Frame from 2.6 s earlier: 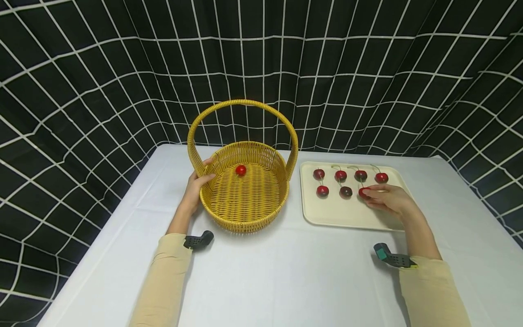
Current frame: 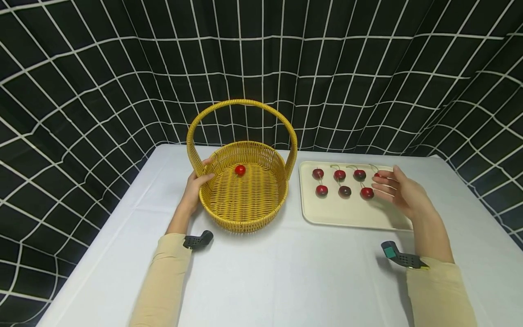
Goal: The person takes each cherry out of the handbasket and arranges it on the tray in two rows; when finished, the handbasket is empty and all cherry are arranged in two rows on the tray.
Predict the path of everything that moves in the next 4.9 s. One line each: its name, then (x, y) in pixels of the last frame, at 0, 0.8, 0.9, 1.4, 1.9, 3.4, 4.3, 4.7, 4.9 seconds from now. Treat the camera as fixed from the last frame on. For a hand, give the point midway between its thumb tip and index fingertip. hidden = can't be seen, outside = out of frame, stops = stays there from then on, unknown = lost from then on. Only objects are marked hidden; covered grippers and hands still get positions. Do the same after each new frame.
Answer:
right hand: (390, 169) (355, 167) (348, 168) (319, 172) (292, 170) (258, 153) (253, 158) stops

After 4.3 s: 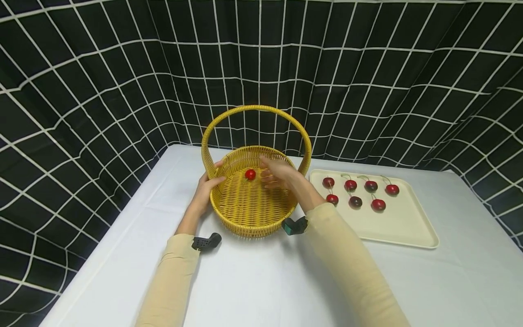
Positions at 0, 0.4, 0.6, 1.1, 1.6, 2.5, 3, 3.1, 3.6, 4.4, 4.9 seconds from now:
right hand: (265, 162) (265, 163) (263, 160) (258, 156) (263, 159) (253, 167) (249, 171) (248, 172) (251, 171) (246, 168) (253, 167)

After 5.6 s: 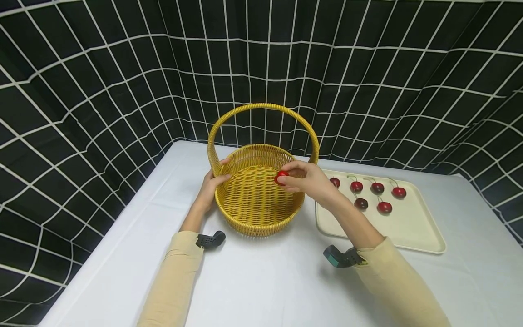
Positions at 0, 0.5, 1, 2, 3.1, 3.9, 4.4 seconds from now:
bright red cherry: (281, 177) (312, 190) (338, 202) (407, 212) stops
left hand: (233, 167) (234, 167) (234, 167) (234, 168) (234, 167) (234, 167) (221, 160)
right hand: (285, 177) (316, 187) (345, 198) (415, 210) (420, 210) (430, 209) unknown

